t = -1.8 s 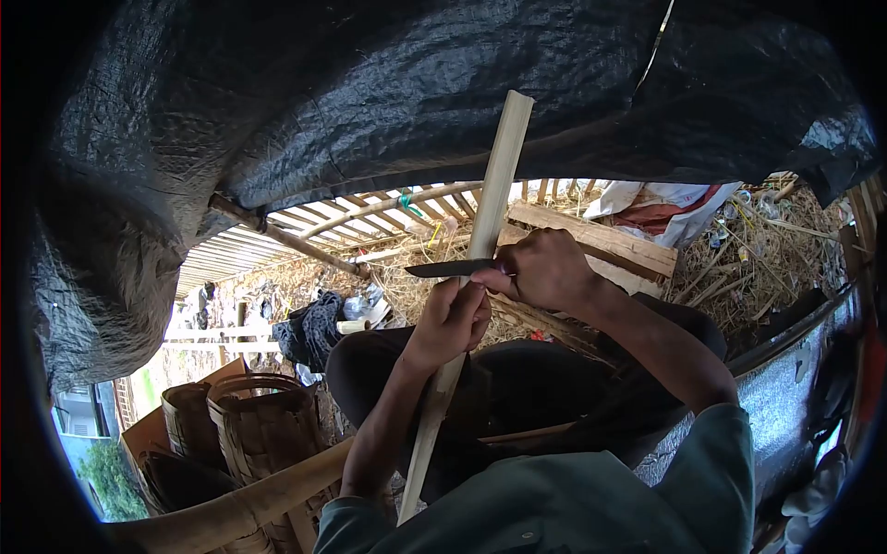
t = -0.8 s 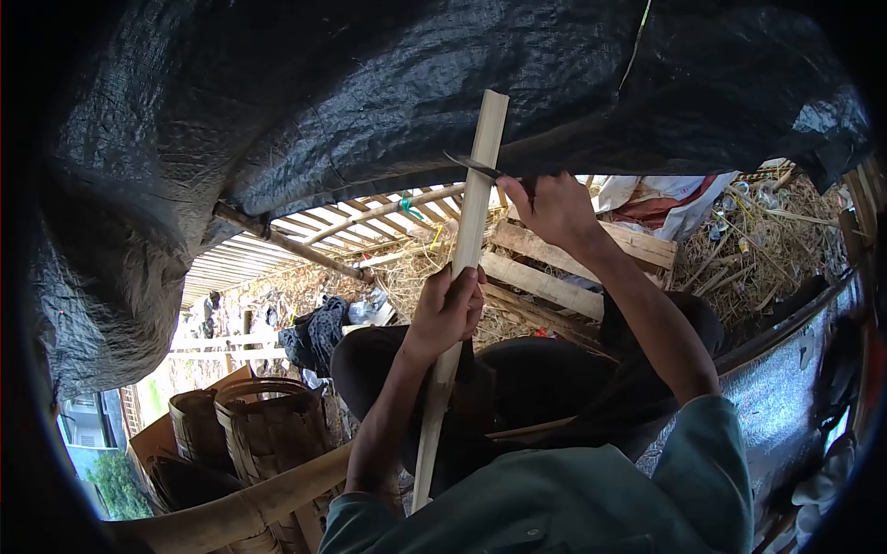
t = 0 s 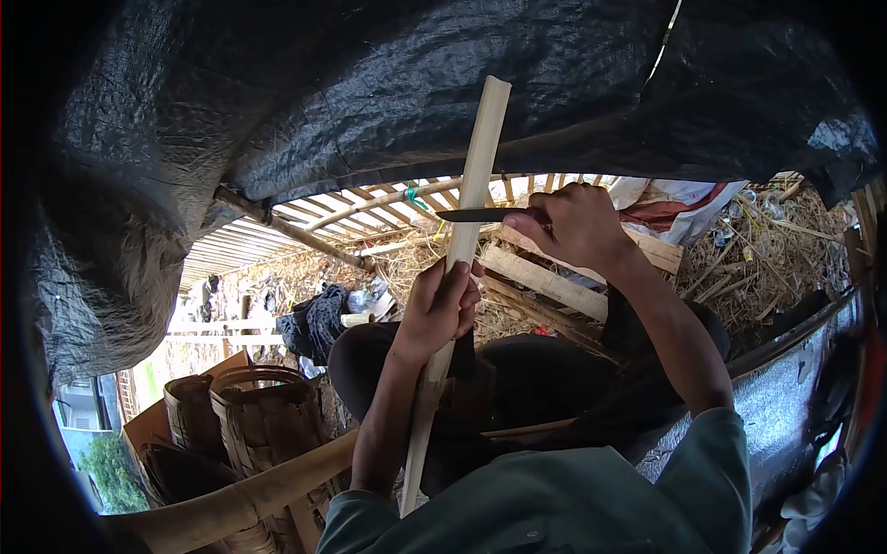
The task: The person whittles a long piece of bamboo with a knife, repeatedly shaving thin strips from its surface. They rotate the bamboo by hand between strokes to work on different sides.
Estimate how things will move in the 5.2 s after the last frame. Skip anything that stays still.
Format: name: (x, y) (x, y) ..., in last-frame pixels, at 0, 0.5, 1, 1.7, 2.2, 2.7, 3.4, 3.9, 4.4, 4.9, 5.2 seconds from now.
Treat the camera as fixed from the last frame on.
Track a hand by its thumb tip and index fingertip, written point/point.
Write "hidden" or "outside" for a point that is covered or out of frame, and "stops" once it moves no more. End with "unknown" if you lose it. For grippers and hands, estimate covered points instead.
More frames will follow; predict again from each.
long pale bamboo strip: (456, 288) (441, 285) (438, 288) (428, 285) (443, 285) (440, 285) (442, 286) (455, 283) (462, 284) (460, 287) (470, 293)
knife with pink handle: (504, 215) (512, 213) (513, 219) (506, 217) (504, 221) (518, 209) (467, 253) (466, 257) (469, 247) (471, 247) (499, 152)
left hand: (463, 262)/(479, 275) (447, 259)/(465, 270) (447, 260)/(463, 263) (433, 248)/(462, 262) (447, 249)/(474, 262) (446, 250)/(470, 261) (450, 255)/(467, 270) (463, 268)/(470, 279) (471, 266)/(481, 276) (470, 265)/(475, 279) (481, 283)/(481, 295)
right hand: (509, 224)/(542, 224) (515, 225)/(555, 218) (511, 233)/(552, 232) (504, 230)/(541, 231) (507, 234)/(544, 232) (524, 220)/(559, 216) (483, 271)/(500, 257) (468, 271)/(494, 263) (468, 261)/(499, 244) (462, 261)/(500, 250) (505, 166)/(534, 188)

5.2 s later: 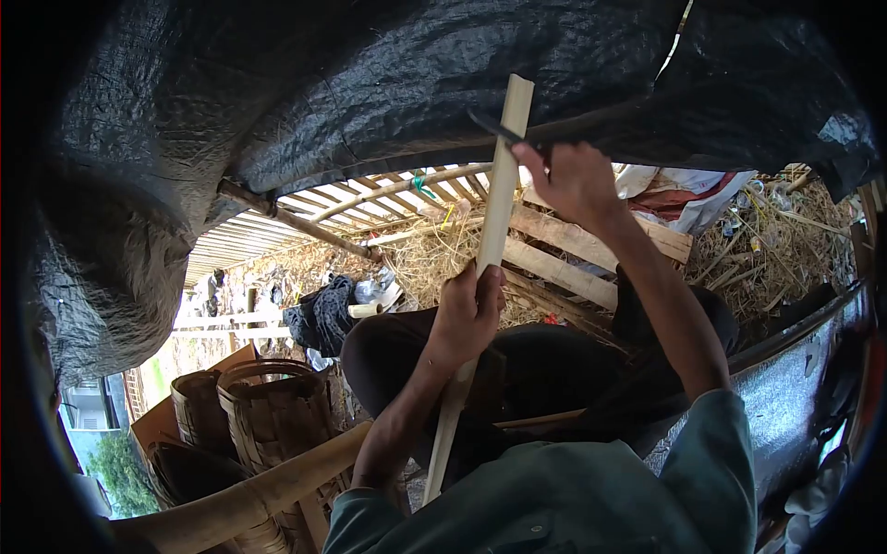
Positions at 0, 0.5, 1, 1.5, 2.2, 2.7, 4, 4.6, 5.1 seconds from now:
knife with pink handle: (513, 138) (508, 186) (490, 240) (507, 145) (501, 225) (491, 261) (506, 226) (516, 235) (525, 235)
left hand: (497, 273)/(496, 286) (489, 257)/(496, 274) (486, 263)/(484, 258) (491, 268)/(482, 273) (490, 261)/(484, 272) (494, 272)/(498, 273) (499, 265)/(493, 273) (497, 260)/(507, 279) (501, 264)/(498, 264)
right hand: (520, 153)/(549, 175) (509, 194)/(540, 200) (486, 255)/(522, 248) (503, 168)/(540, 183) (499, 240)/(538, 232) (488, 269)/(528, 259) (502, 236)/(535, 226) (504, 254)/(533, 236) (524, 242)/(541, 226)

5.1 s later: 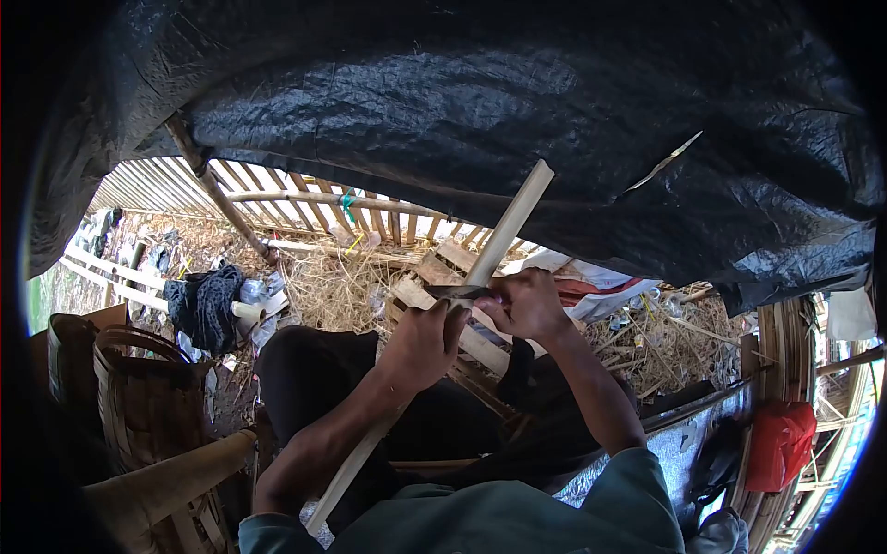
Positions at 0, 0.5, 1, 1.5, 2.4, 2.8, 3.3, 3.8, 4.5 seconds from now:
long pale bamboo strip: (446, 330) (440, 338) (435, 338) (440, 340) (448, 349) (453, 335) (439, 328) (439, 331) (445, 323)
knife with pink handle: (478, 292) (553, 204) (468, 305) (576, 186) (555, 193) (579, 187) (506, 230) (564, 194) (522, 229)
left hand: (460, 314)/(454, 312) (463, 316)/(449, 328) (455, 318)/(457, 316) (466, 321)/(450, 332) (471, 337)/(453, 345) (477, 317)/(460, 328) (462, 308)/(449, 318) (462, 310)/(449, 320) (463, 306)/(450, 330)
right hand: (478, 299)/(492, 287) (556, 215)/(565, 239) (461, 317)/(485, 310) (580, 195)/(584, 227) (557, 201)/(563, 228) (580, 196)/(572, 229) (516, 246)/(517, 244) (579, 205)/(567, 212) (543, 235)/(540, 236)

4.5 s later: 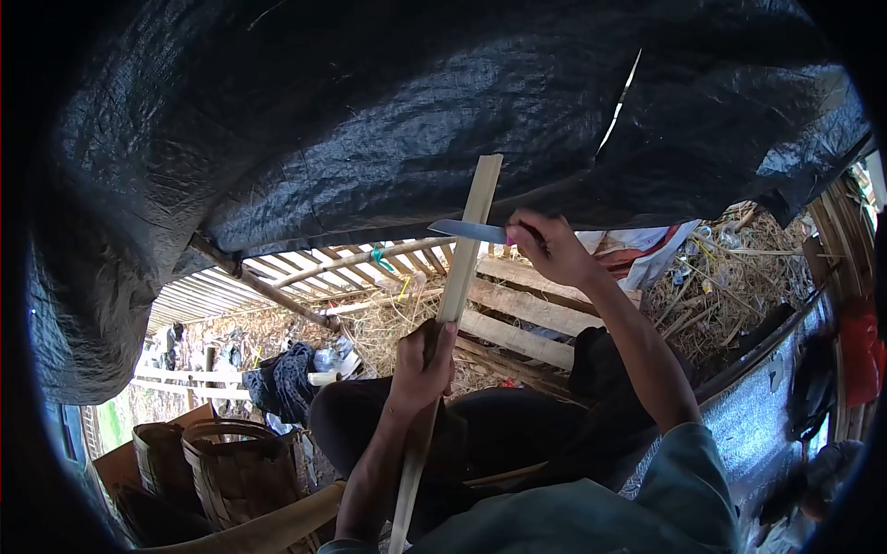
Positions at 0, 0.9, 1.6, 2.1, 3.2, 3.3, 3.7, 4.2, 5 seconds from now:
long pale bamboo strip: (442, 343) (453, 348) (452, 348) (451, 344) (434, 348) (433, 350) (447, 349) (483, 317) (430, 303)
knife with pink handle: (489, 234) (523, 187) (531, 183) (567, 165) (513, 196) (493, 210) (477, 239) (531, 176) (451, 298)
left hand: (451, 324)/(451, 348) (470, 331)/(464, 345) (465, 336)/(460, 346) (467, 334)/(462, 345) (448, 328)/(445, 343) (444, 326)/(444, 341) (456, 330)/(449, 341) (488, 362)/(482, 375) (435, 330)/(435, 341)
right hand: (510, 232)/(511, 233) (508, 210)/(518, 210) (519, 202)/(523, 209) (547, 176)/(548, 195) (507, 215)/(516, 224) (499, 225)/(504, 236) (469, 273)/(478, 271) (517, 195)/(519, 208) (470, 308)/(472, 298)

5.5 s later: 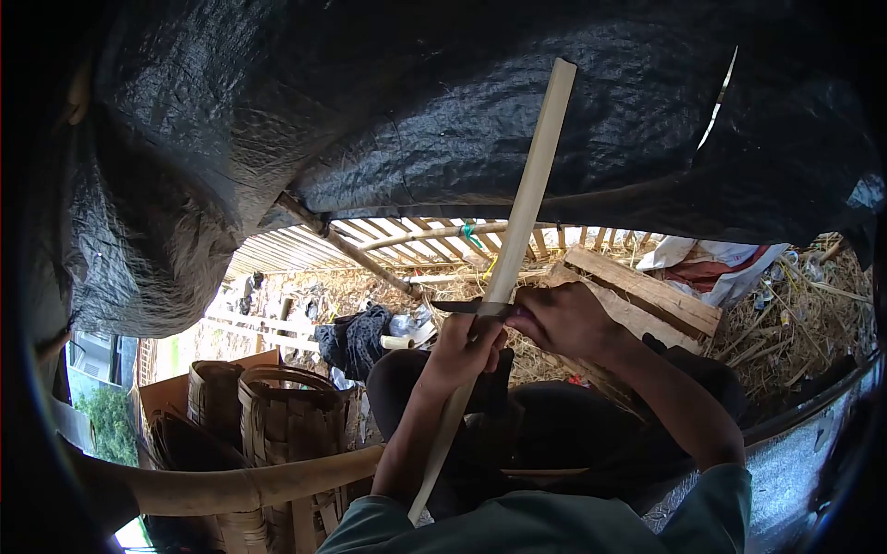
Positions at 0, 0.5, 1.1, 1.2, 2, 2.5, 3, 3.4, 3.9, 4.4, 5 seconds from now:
knife with pink handle: (493, 309) (500, 312) (504, 314) (504, 315) (495, 327) (554, 210) (539, 249) (505, 320) (492, 334) (542, 221) (510, 328)
left hand: (499, 320)/(511, 319) (503, 323)/(508, 315) (507, 325)/(517, 327) (508, 325)/(516, 330) (496, 340)/(502, 335) (502, 338)/(503, 353) (502, 321)/(514, 337) (492, 310)/(507, 346) (490, 317)/(510, 347) (491, 327)/(501, 359) (493, 317)/(513, 346)
right hand: (511, 324)/(526, 308) (516, 328)/(527, 310) (516, 330)/(531, 316) (517, 329)/(532, 316) (501, 344)/(526, 328) (564, 226)/(583, 233) (547, 265)/(561, 267) (511, 336)/(527, 322) (503, 348)/(518, 331) (543, 236)/(570, 247) (520, 341)/(537, 325)

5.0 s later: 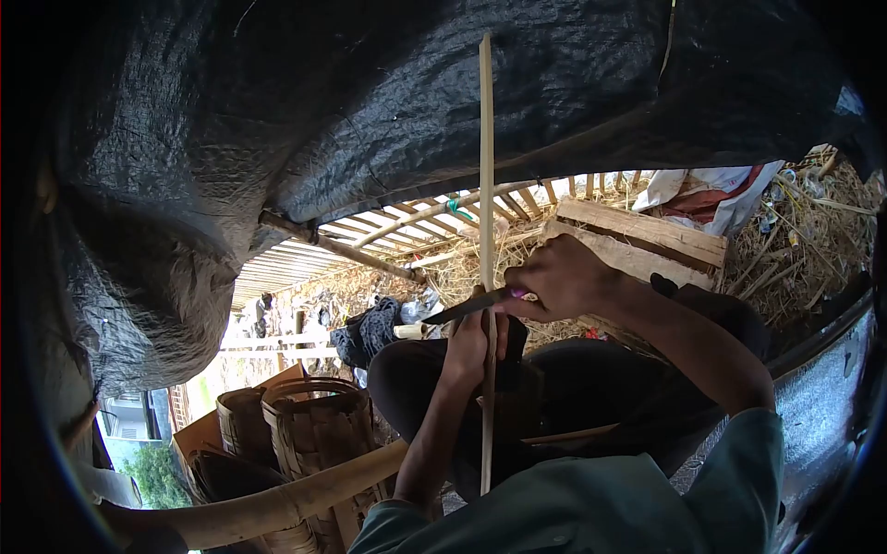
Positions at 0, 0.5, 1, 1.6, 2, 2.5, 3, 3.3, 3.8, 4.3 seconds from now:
long pale bamboo strip: (486, 263) (507, 275) (523, 276) (474, 243) (465, 245) (464, 260) (464, 263) (472, 265) (519, 264) (512, 279)
knife with pink handle: (491, 298) (530, 161) (542, 172) (539, 164) (509, 217) (558, 262) (546, 216) (535, 179) (503, 235) (522, 182)
left hand: (473, 290)/(501, 315) (497, 306)/(512, 322) (506, 295)/(529, 315) (481, 241)/(485, 250) (481, 258)/(471, 259) (478, 265)/(472, 256) (455, 237)/(457, 250) (472, 219)/(486, 229) (530, 261)/(539, 268) (526, 258)/(523, 252)
right hand: (501, 310)/(520, 289) (535, 175)/(571, 194) (549, 187)/(579, 192) (547, 182)/(560, 172) (518, 238)/(532, 227) (575, 290)/(581, 283) (606, 223)/(609, 214) (549, 200)/(557, 198) (522, 246)/(543, 242) (532, 187)/(559, 190)

